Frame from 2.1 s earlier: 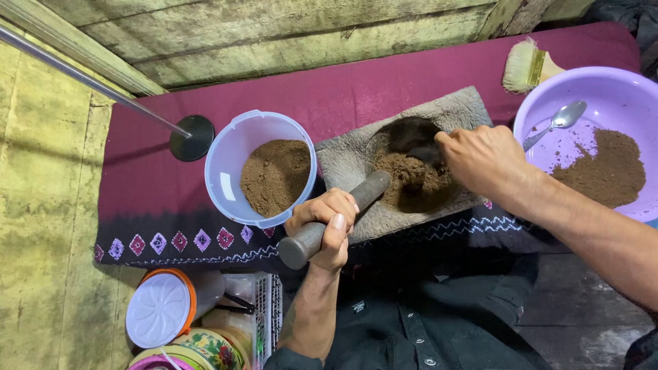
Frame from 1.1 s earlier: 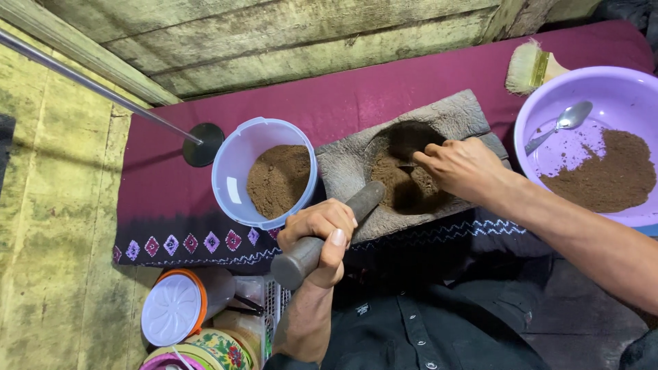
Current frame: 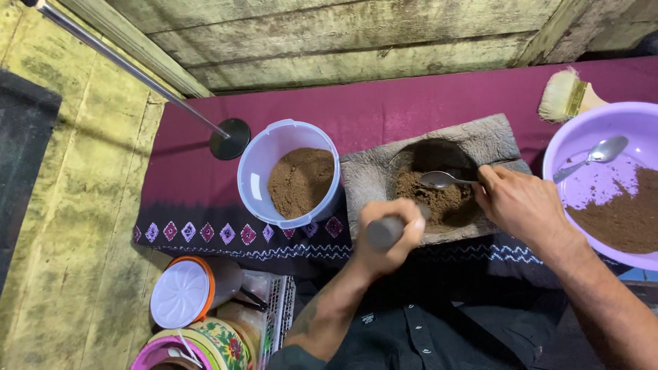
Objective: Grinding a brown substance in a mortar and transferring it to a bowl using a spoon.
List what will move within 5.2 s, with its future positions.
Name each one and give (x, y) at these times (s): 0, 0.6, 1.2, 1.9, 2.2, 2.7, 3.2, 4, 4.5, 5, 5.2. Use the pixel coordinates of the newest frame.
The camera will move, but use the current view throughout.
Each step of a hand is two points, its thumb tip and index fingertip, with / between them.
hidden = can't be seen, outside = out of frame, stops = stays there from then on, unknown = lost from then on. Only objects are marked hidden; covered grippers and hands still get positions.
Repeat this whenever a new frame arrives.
dark gray cylindrical pestle: (398, 225) (386, 216) (340, 246) (347, 244) (338, 250) (344, 250) (385, 203) (390, 211) (363, 235) (380, 222) (365, 233)
metal spoon: (455, 181) (468, 167) (442, 168) (446, 185) (450, 190) (439, 196) (469, 186) (469, 189) (460, 187) (459, 174) (461, 176)
left hand: (423, 220)/(415, 235) (407, 212)/(400, 227) (351, 245)/(341, 262) (363, 241)/(351, 259) (355, 252)/(341, 269) (362, 252)/(346, 270) (404, 196)/(396, 210) (415, 210)/(408, 222) (378, 238)/(366, 252) (401, 219)/(386, 237) (381, 231)/(370, 251)
right hand: (474, 187)/(493, 186) (488, 174)/(497, 173) (474, 171)/(446, 153) (457, 182)/(461, 180) (462, 191)/(476, 191) (454, 203)/(449, 185) (491, 191)/(500, 189) (492, 195)/(496, 191) (476, 192)/(469, 184) (475, 177)/(493, 181) (475, 179)/(491, 183)

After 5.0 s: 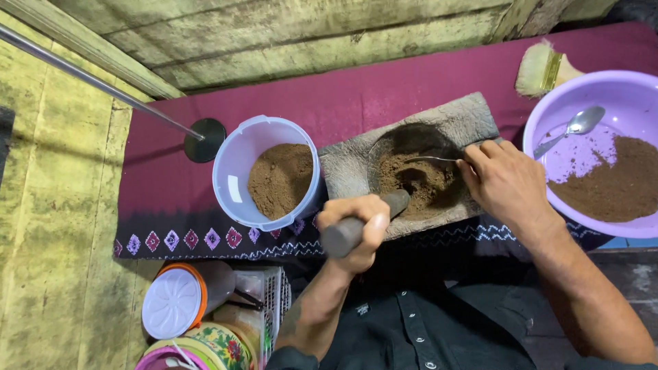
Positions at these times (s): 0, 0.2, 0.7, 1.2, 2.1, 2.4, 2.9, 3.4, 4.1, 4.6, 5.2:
dark gray cylindrical pestle: (365, 221) (349, 235) (354, 219) (373, 198) (384, 207) (359, 223) (331, 249) (371, 216) (380, 218) (344, 236) (340, 239)
metal spoon: (443, 159) (445, 162) (445, 161) (452, 158) (450, 162) (433, 179) (434, 170) (443, 166) (454, 152) (421, 151) (423, 151)
left hand: (386, 216)/(372, 235) (365, 232)/(356, 252) (368, 210)/(356, 232) (391, 190)/(384, 207) (414, 198)/(397, 218) (381, 218)/(367, 239) (348, 257)/(336, 275) (394, 211)/(383, 229) (400, 216)/(390, 235) (361, 237)/(351, 261) (353, 242)/(347, 265)
right hand: (459, 161)/(477, 164) (459, 164)/(476, 166) (462, 164)/(477, 168) (466, 162)/(480, 164) (479, 170)/(475, 171) (447, 179)/(455, 193) (444, 177)/(450, 178) (463, 169)/(472, 167) (481, 159)/(481, 155) (453, 145)/(443, 138) (455, 149)/(449, 149)

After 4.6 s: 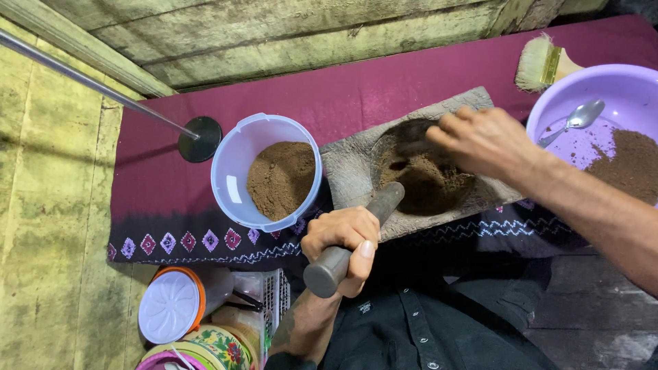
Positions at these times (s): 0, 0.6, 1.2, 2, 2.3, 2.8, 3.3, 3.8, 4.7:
dark gray cylindrical pestle: (357, 236) (352, 240) (350, 240) (349, 247) (384, 200) (365, 240) (360, 220) (367, 192) (352, 243)
metal spoon: (425, 146) (426, 147) (441, 171) (453, 157) (454, 155) (453, 153) (451, 151) (459, 144) (442, 168)
left hand: (375, 237)/(364, 262) (367, 243)/(359, 267) (367, 242)/(359, 265) (366, 253)/(355, 269) (411, 196)/(402, 212) (381, 240)/(369, 261) (374, 208)/(362, 227) (380, 184)/(375, 200) (375, 239)/(362, 266)
right hand: (458, 140)/(447, 133) (459, 144)/(452, 144) (471, 156)/(478, 161) (467, 163)/(485, 160) (466, 161)/(490, 164) (463, 160)/(489, 161) (462, 157)/(486, 158) (470, 144)/(488, 149) (457, 175)/(478, 177)

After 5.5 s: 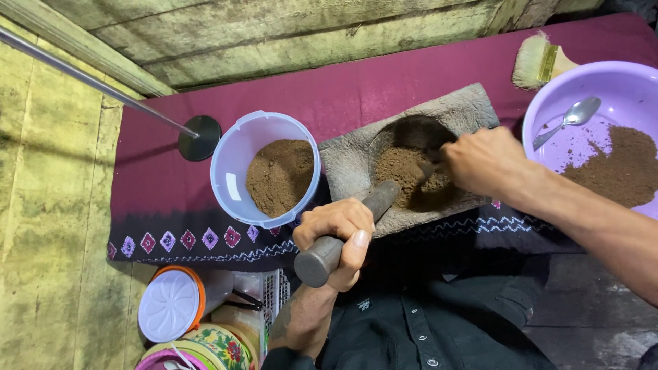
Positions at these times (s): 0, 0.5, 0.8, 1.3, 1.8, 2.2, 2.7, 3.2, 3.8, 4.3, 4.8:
dark gray cylindrical pestle: (350, 230) (352, 233) (352, 236) (352, 235) (379, 197) (369, 212) (390, 194) (360, 217) (387, 228) (402, 218) (375, 195)
metal spoon: (435, 166) (414, 155) (414, 172) (427, 174) (456, 145) (428, 161) (451, 153) (448, 151) (444, 148) (443, 145) (449, 140)
left hand: (369, 227)/(359, 253) (370, 231)/(357, 256) (370, 237)/(359, 261) (369, 236)/(356, 255) (399, 185)/(390, 206) (389, 201)/(374, 228) (418, 184)/(409, 204) (381, 216)/(352, 223) (406, 235)/(397, 247) (428, 213)/(417, 229) (391, 190)/(383, 207)
right hand: (462, 165)/(469, 168) (457, 145)/(436, 142) (418, 167)/(422, 161) (445, 176)/(430, 157) (471, 148)/(479, 137) (443, 161)/(452, 170) (467, 152)/(483, 158) (461, 153)/(483, 156) (455, 150)/(478, 152) (454, 147)/(476, 151) (458, 143)/(477, 148)

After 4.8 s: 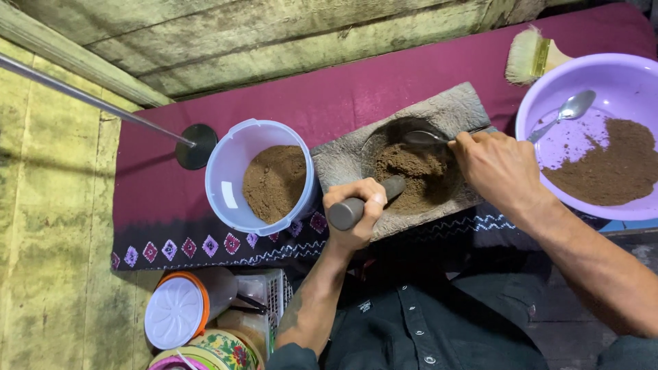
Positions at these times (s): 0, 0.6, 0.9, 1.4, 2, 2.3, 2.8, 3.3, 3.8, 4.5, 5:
dark gray cylindrical pestle: (366, 201) (368, 216) (363, 215) (372, 208) (347, 236) (358, 211) (363, 199) (367, 248) (380, 221) (374, 214) (372, 230)
metal spoon: (442, 141) (441, 140) (428, 166) (444, 161) (445, 162) (444, 161) (440, 158) (440, 159) (441, 158) (450, 146) (446, 160)
left hand: (381, 196)/(374, 214) (391, 210)/(383, 228) (383, 206)/(372, 230) (395, 199)/(386, 219) (364, 235)/(351, 250) (369, 204)/(361, 224) (381, 196)/(372, 213) (397, 260)/(383, 278) (399, 223)/(389, 240) (395, 215)/(384, 231) (397, 232)/(388, 249)
right hand: (451, 144)/(471, 148) (465, 147)/(465, 145) (446, 161)/(444, 160) (466, 166)/(468, 164) (461, 165)/(477, 165) (457, 166)/(477, 163) (453, 165)/(474, 159) (453, 166)/(472, 159) (453, 163)/(475, 158) (478, 156)/(471, 151) (477, 164)/(464, 155)

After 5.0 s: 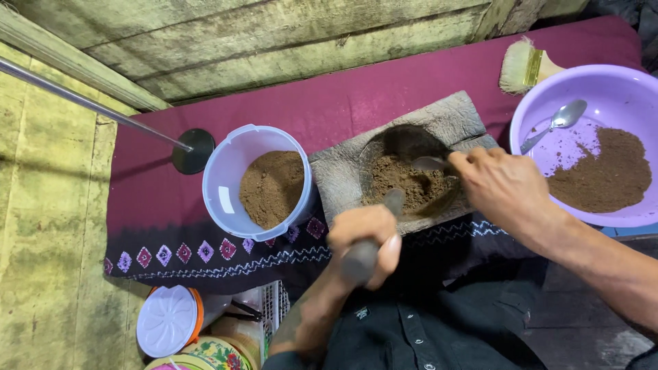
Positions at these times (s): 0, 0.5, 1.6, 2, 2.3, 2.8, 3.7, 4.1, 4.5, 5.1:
dark gray cylindrical pestle: (374, 234) (363, 237) (374, 210) (366, 237) (379, 215) (380, 211) (370, 210) (357, 248) (366, 209) (389, 221)
metal spoon: (445, 165) (428, 168) (454, 173) (455, 174) (455, 166) (458, 163) (433, 160) (433, 173) (455, 177) (449, 160)
left hand: (400, 237)/(390, 253) (386, 236)/(374, 257) (392, 202)/(390, 219) (390, 233)/(379, 250) (406, 203)/(401, 223) (404, 199)/(397, 220) (394, 197)/(384, 222) (381, 247)/(369, 271) (385, 199)/(377, 218) (417, 214)/(401, 232)
right hand: (476, 170)/(463, 161) (440, 172)/(444, 170) (482, 174)/(478, 170) (483, 173)/(479, 171) (474, 161)/(475, 161) (482, 162)/(482, 163) (452, 164)/(450, 166) (445, 177)/(457, 178) (472, 187)/(469, 177) (473, 165)/(477, 157)

